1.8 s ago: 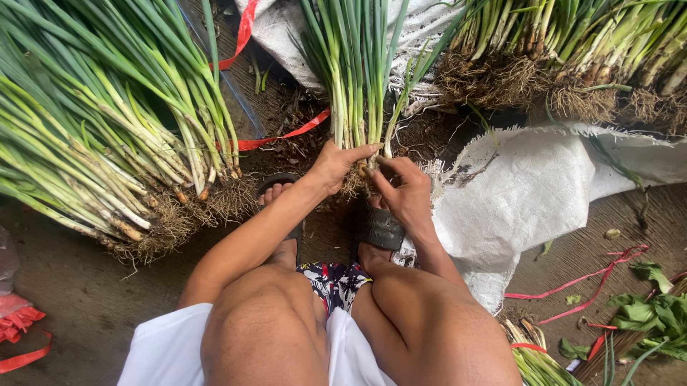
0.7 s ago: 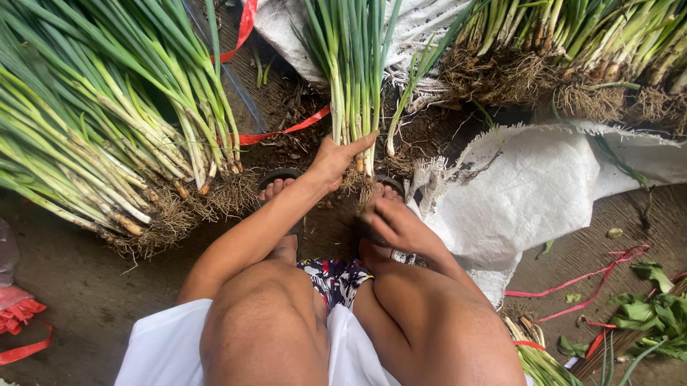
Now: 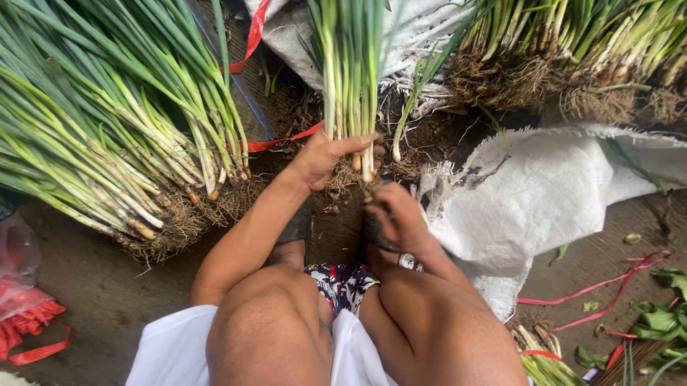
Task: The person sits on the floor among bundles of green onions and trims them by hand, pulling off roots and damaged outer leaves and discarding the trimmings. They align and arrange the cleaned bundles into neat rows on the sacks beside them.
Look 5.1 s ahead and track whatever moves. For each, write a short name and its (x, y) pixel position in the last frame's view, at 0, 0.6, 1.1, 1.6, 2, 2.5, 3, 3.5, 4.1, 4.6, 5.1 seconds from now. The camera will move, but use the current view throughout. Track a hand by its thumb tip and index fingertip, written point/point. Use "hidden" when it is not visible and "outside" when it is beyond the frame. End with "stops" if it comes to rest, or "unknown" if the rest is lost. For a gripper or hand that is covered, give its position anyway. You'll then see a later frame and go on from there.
bunch of green onions: (350, 70) (305, 48) (331, 55) (353, 56) (364, 62) (388, 59) (368, 70) (396, 37) (499, 53) (437, 8) outside
left hand: (367, 141)/(371, 127) (313, 108)/(336, 102) (338, 135)/(348, 132) (359, 135)/(367, 128) (369, 148)/(378, 139) (359, 152)/(386, 149) (397, 164)/(403, 158) (412, 149)/(409, 154) (412, 160)/(399, 132) (409, 166)/(391, 128) (315, 137)/(226, 58)
right hand: (371, 205)/(375, 198) (362, 140)/(375, 124) (385, 147)/(378, 126) (372, 149)/(373, 129) (384, 156)/(380, 142) (396, 149)/(391, 141) (387, 181)/(384, 147) (415, 139)/(392, 132) (401, 124)/(415, 102) (406, 90)/(406, 85) (308, 105)/(306, 70)

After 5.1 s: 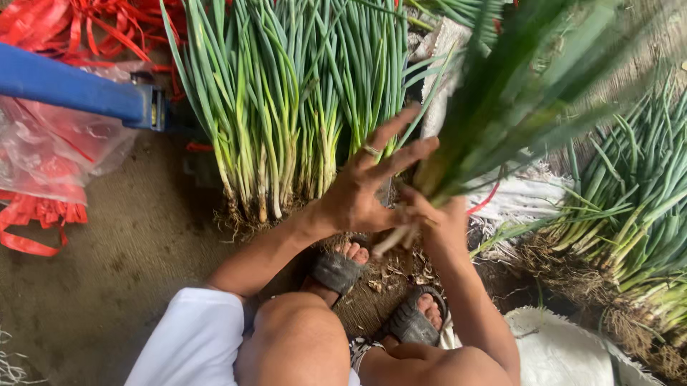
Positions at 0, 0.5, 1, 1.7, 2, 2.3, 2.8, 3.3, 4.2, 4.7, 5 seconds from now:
bunch of green onions: (483, 113) (352, 109) (323, 105) hidden hidden hidden hidden hidden hidden hidden hidden
large clump of green onions: (612, 193) (612, 193) (612, 193) (612, 193) (661, 217) (648, 208) (608, 207) (546, 217) (558, 226) stops
bunch of green onions: hidden hidden hidden hidden hidden hidden hidden (446, 156) (456, 183) (461, 192) (461, 189)
left hand: (427, 223)/(425, 145) (370, 133)/(375, 105) (349, 145)/(352, 125) (432, 198)/(434, 185) (515, 216)/(492, 193) (544, 221)/(505, 171) (467, 200)/(459, 162) (398, 216)/(390, 206) (416, 224)/(426, 223) (415, 222)/(417, 249) (408, 216)/(418, 230)
right hand: (413, 195)/(421, 172) (338, 197)/(363, 163) (310, 198)/(340, 166) (537, 277)/(531, 276) (528, 245)/(516, 248) (520, 240)/(505, 241) (452, 226)/(454, 223) (461, 300)/(462, 302) (430, 245)/(430, 237) (438, 232)/(431, 232) (432, 234)/(436, 223)

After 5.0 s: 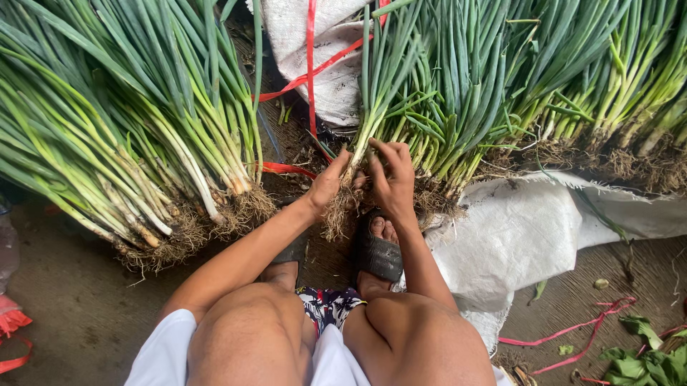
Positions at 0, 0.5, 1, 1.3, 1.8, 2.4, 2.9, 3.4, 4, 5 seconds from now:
bunch of green onions: (379, 96) (385, 101) (386, 101) (386, 102) (360, 80) (376, 95) (373, 88) (364, 80) (325, 76) (344, 97)
left hand: (342, 150)/(363, 157) (349, 151)/(372, 165) (341, 155)/(363, 170) (352, 153)/(372, 174) (340, 124)/(350, 153) (353, 141)/(369, 137) (357, 143)/(371, 137) (357, 135)/(365, 133) (359, 155)/(346, 156) (351, 179)/(361, 168)
right hand: (371, 156)/(371, 143) (363, 167)/(367, 158) (347, 199)/(353, 198) (375, 187)/(379, 184) (340, 228)/(339, 219) (356, 181)/(359, 175) (375, 165)/(367, 157) (334, 239)/(333, 237) (379, 163)/(406, 153) (440, 182)/(425, 165)

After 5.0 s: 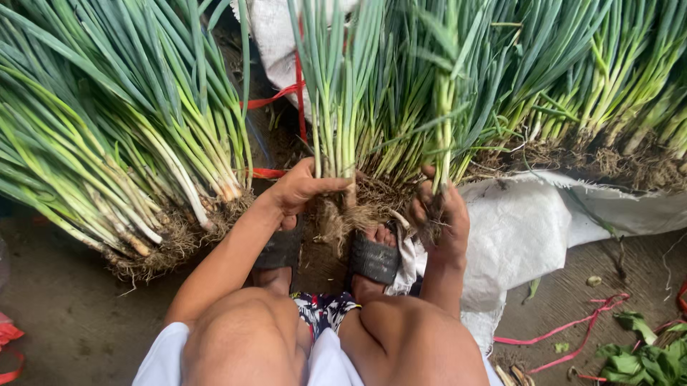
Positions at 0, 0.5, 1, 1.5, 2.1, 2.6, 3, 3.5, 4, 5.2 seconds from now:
bunch of green onions: (335, 102) (330, 94) (336, 101) (361, 97) (353, 102) (339, 90) (315, 83) (350, 103) (348, 113) (291, 71)
left hand: (344, 183)/(354, 171) (341, 163)/(349, 162) (360, 195)/(363, 164) (362, 193)/(360, 175) (366, 186)/(378, 176) (356, 170)/(365, 158) (337, 151)/(350, 140) (358, 188)/(374, 177) (365, 207)/(364, 196) (327, 151)/(332, 149)
right hand: (432, 184)/(417, 168) (359, 165)/(363, 154) (373, 161)/(368, 160) (370, 170)/(371, 171) (378, 203)/(370, 205) (379, 189)/(379, 180) (391, 190)/(384, 195) (374, 183)/(368, 161) (381, 162)/(383, 138) (339, 150)/(358, 139)

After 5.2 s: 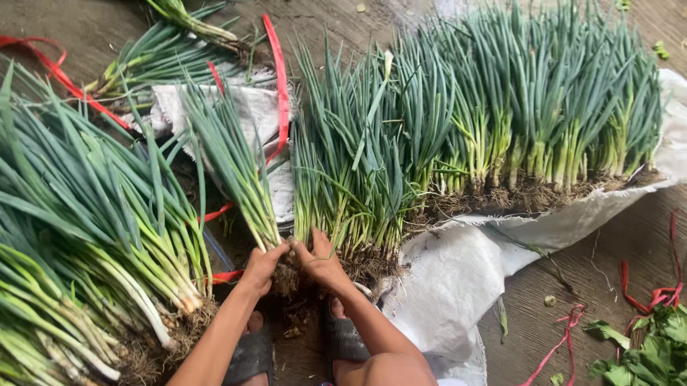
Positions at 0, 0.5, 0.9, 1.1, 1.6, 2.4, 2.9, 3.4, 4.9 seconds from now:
bunch of green onions: (242, 182) (243, 190) (260, 193) (282, 203) (316, 200) (328, 157) (153, 168) (72, 267) (11, 357)
left hand: (287, 243)/(291, 240) (276, 249)/(291, 258) (315, 266)/(323, 252) (324, 264)/(333, 263) (353, 286)/(348, 280) (342, 214)/(326, 211) (260, 255)/(199, 197) (99, 316)/(69, 306) (338, 262)/(321, 244)
right hand: (298, 240)/(314, 226) (345, 214)/(332, 218) (339, 239)/(331, 238) (330, 257)/(327, 244) (328, 245)/(322, 239) (342, 222)/(335, 222) (250, 242)/(244, 231) (122, 317)/(162, 262) (373, 270)/(391, 241)

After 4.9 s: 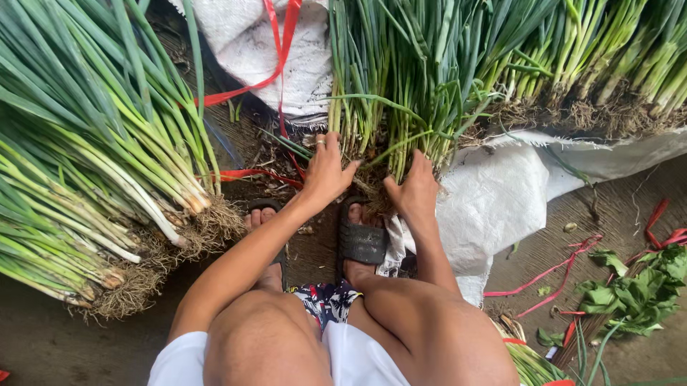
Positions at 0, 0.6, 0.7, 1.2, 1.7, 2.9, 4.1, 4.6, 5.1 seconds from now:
bunch of green onions: (419, 86) (415, 101) (412, 100) (419, 100) (303, 96) (252, 110) (246, 107) (266, 98) (270, 103)
bunch of green onions: hidden hidden hidden hidden (372, 77) (379, 80) (357, 63) (363, 66) (313, 92)
left hand: (354, 162)/(337, 139) (331, 141)/(334, 143) (337, 145)/(343, 146) (329, 166)/(346, 154) (316, 171)/(353, 165) (281, 181)/(296, 155) (270, 171)/(285, 150) (303, 168)/(314, 155) (307, 177)/(321, 167)
right hand: (390, 174)/(416, 146) (399, 173)/(398, 157) (399, 177)/(399, 158) (415, 197)/(404, 162) (333, 168)/(358, 133) (376, 143)/(369, 136) (383, 153)/(371, 142) (373, 162)/(384, 138) (352, 179)/(348, 157)

